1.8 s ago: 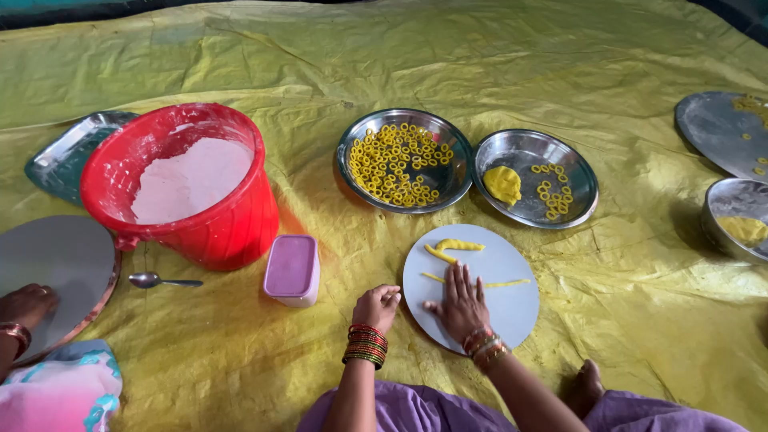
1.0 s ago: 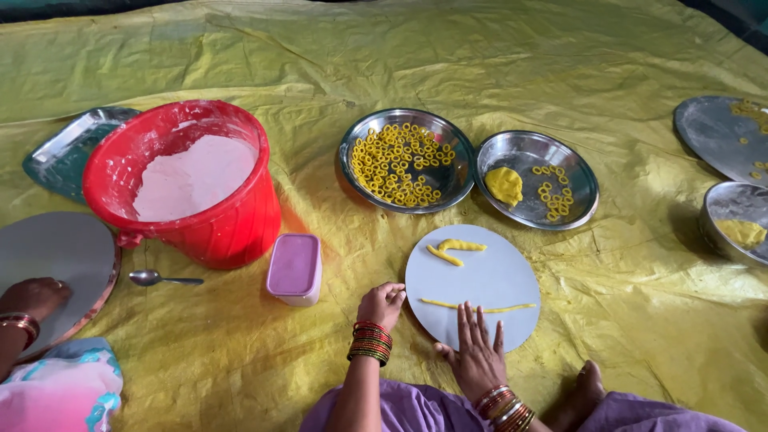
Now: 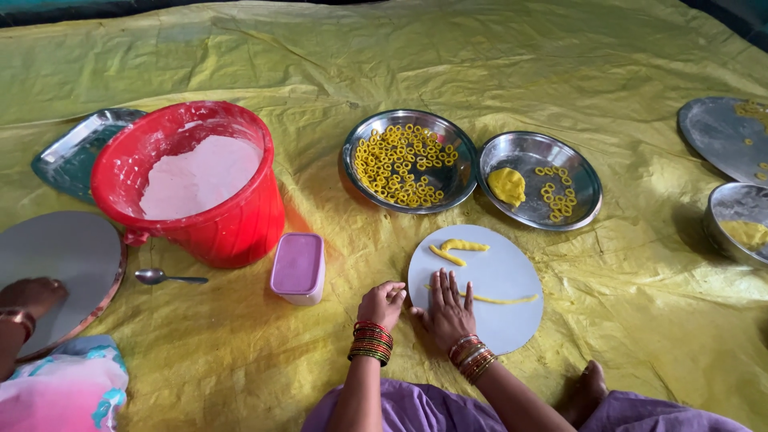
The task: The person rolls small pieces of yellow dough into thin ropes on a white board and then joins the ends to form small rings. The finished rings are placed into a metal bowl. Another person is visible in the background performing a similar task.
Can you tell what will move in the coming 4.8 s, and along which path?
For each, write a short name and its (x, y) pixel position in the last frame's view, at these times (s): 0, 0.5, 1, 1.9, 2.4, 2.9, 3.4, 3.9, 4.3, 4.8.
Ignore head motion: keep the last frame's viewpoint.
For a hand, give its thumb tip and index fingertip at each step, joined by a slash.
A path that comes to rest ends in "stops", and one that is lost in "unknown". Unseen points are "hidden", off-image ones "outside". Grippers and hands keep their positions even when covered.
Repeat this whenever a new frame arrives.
thin yellow dough rope: (478, 299) (478, 295) (474, 292) (475, 307) (480, 321) (479, 320) (476, 319) (477, 315) (478, 305) (477, 316)
right hand: (414, 312)/(439, 277) (412, 311)/(439, 272) (408, 308)/(436, 271) (397, 334)/(414, 294) (464, 345)/(480, 309) (414, 335)/(432, 294) (415, 327)/(433, 287) (418, 317)/(440, 278) (445, 317)/(472, 279) (427, 348)/(452, 304)

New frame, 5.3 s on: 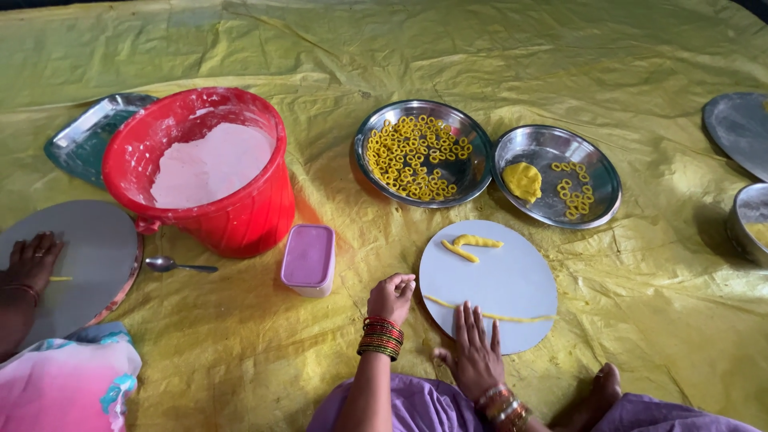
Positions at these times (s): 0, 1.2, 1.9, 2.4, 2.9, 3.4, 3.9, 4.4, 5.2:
thin yellow dough rope: (487, 316) (486, 309) (485, 310) (488, 293) (489, 288) (488, 286) (488, 313) (487, 303) (486, 307)
right hand: (434, 345)/(462, 303) (449, 342)/(475, 301) (438, 345)/(460, 303) (459, 310)/(486, 277) (459, 299)/(486, 267) (460, 298)/(487, 269) (471, 358)/(494, 315) (451, 330)/(478, 292) (456, 336)/(484, 299)

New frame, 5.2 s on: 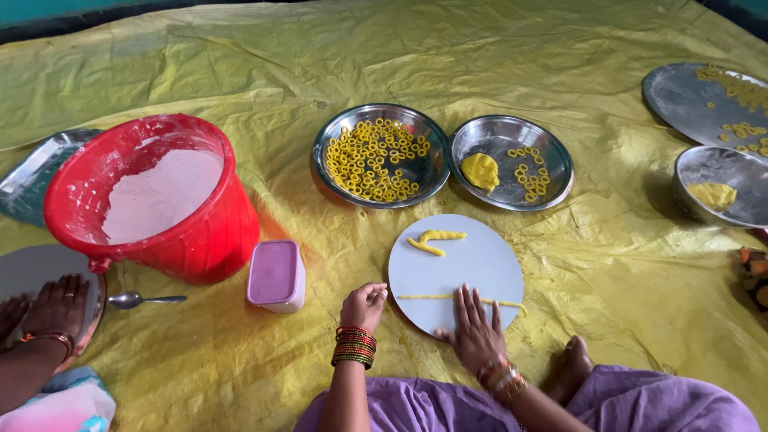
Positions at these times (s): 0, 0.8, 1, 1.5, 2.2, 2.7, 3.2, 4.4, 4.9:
thin yellow dough rope: (462, 299) (464, 281) (469, 279) (472, 288) (470, 282) (482, 292) (487, 295) stops
left hand: (386, 290)/(385, 285) (385, 291)/(385, 287) (386, 292)/(384, 288) (415, 278)/(412, 267) (410, 283)/(412, 280) (427, 278)/(426, 271) (447, 280)/(444, 265) (429, 279)/(421, 264) (437, 282)/(431, 267)
right hand: (436, 330)/(459, 290) (452, 299)/(477, 264) (454, 295)/(478, 259) (455, 312)/(475, 272) (486, 290)/(489, 270) (454, 304)/(453, 283) (451, 298)/(447, 291) (456, 305)/(450, 294) (460, 291)/(456, 283)

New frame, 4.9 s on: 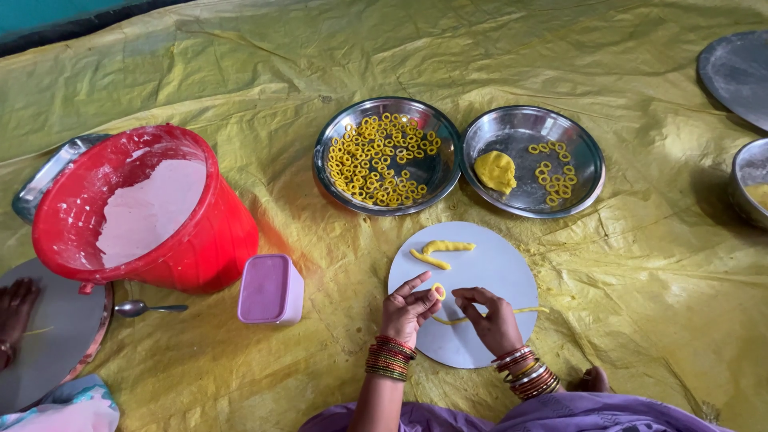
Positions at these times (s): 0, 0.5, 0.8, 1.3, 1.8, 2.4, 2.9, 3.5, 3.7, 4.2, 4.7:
thin yellow dough rope: (490, 316) (490, 316) (490, 316) (490, 316) (490, 316) (490, 316) (490, 316) (490, 316) (490, 316) (475, 309) (469, 310)
left hand: (433, 293)/(429, 275) (438, 292)/(444, 277) (442, 294)/(442, 277) (466, 311)/(461, 299) outside/(617, 411) outside outside outside outside (441, 310)/(444, 300) (436, 313)/(437, 311)
right hand: (459, 302)/(455, 292) (466, 297)/(453, 297) (468, 297)/(460, 295) (541, 210)/(538, 209) (559, 269)/(549, 262) (635, 271)/(623, 259) outside outside outside (517, 320)/(509, 306) (491, 309)/(486, 291)

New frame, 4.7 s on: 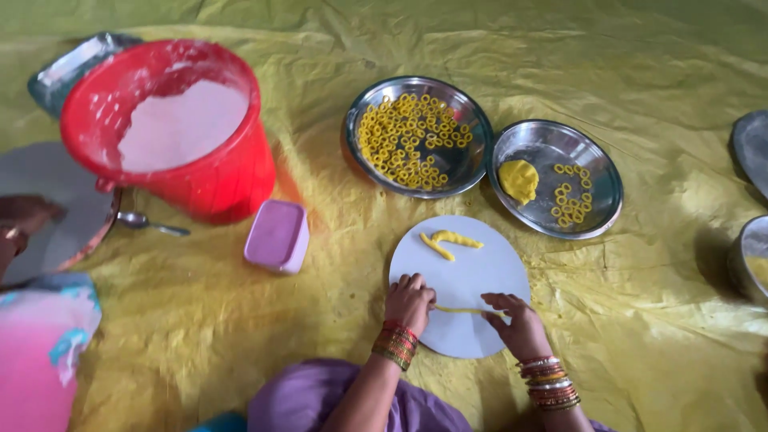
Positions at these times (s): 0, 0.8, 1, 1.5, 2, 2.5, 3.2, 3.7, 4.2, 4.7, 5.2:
thin yellow dough rope: (463, 311) (486, 317) (488, 319) (497, 321) (495, 319) (502, 318) (501, 326) (501, 326) (498, 326) (488, 318) (478, 311)
small yellow dough ring: hidden hidden hidden (472, 310) (469, 307) (454, 296) (471, 314) (471, 317) hidden hidden hidden
left hand: (430, 306)/(432, 304) (458, 300)/(460, 286) (464, 306)/(464, 292) (472, 312)/(484, 293) (472, 315)/(480, 291) (451, 291)/(451, 286) (469, 307)/(471, 292) (462, 305)/(464, 299) (460, 332)/(459, 323) (469, 311)/(467, 302) (468, 303)/(466, 290)
right hand: (484, 316)/(484, 297) (468, 323)/(466, 311) (470, 323)/(467, 312) (479, 320)/(470, 314) (478, 319)/(468, 314) (477, 320)/(471, 313) (483, 310)/(466, 304) (486, 313)/(477, 306) (522, 294)/(514, 280) (479, 328)/(478, 316) (477, 321)/(469, 311)

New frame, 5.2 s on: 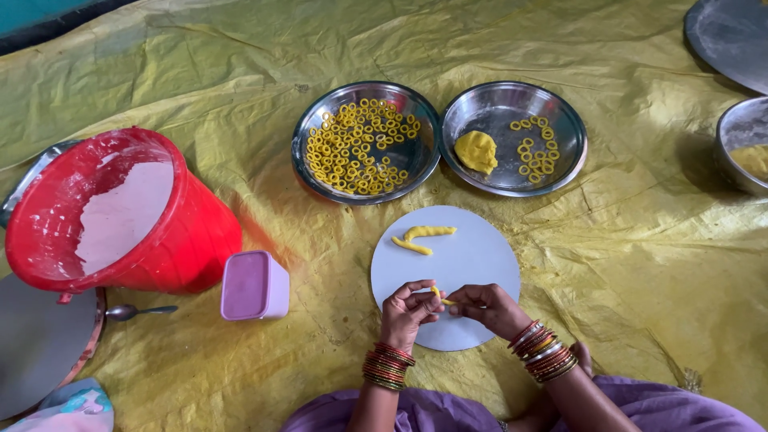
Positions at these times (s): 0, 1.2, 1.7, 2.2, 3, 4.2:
thin yellow dough rope: (449, 301) (461, 290) (464, 305) (463, 310) (462, 312) (443, 295)
small yellow dough ring: hidden (428, 287) (441, 298) (452, 304) (482, 174) (482, 174)
left hand: (437, 297)/(434, 284) (430, 289)/(415, 266) (441, 298)/(432, 278) (436, 293)/(445, 283) (439, 313)/(441, 291) (432, 292)/(433, 279)
right hand: (456, 310)/(448, 302) (461, 294)/(455, 287) (461, 300)/(458, 288) (460, 296)/(450, 302) (515, 254)/(516, 230) (458, 311)/(449, 303)

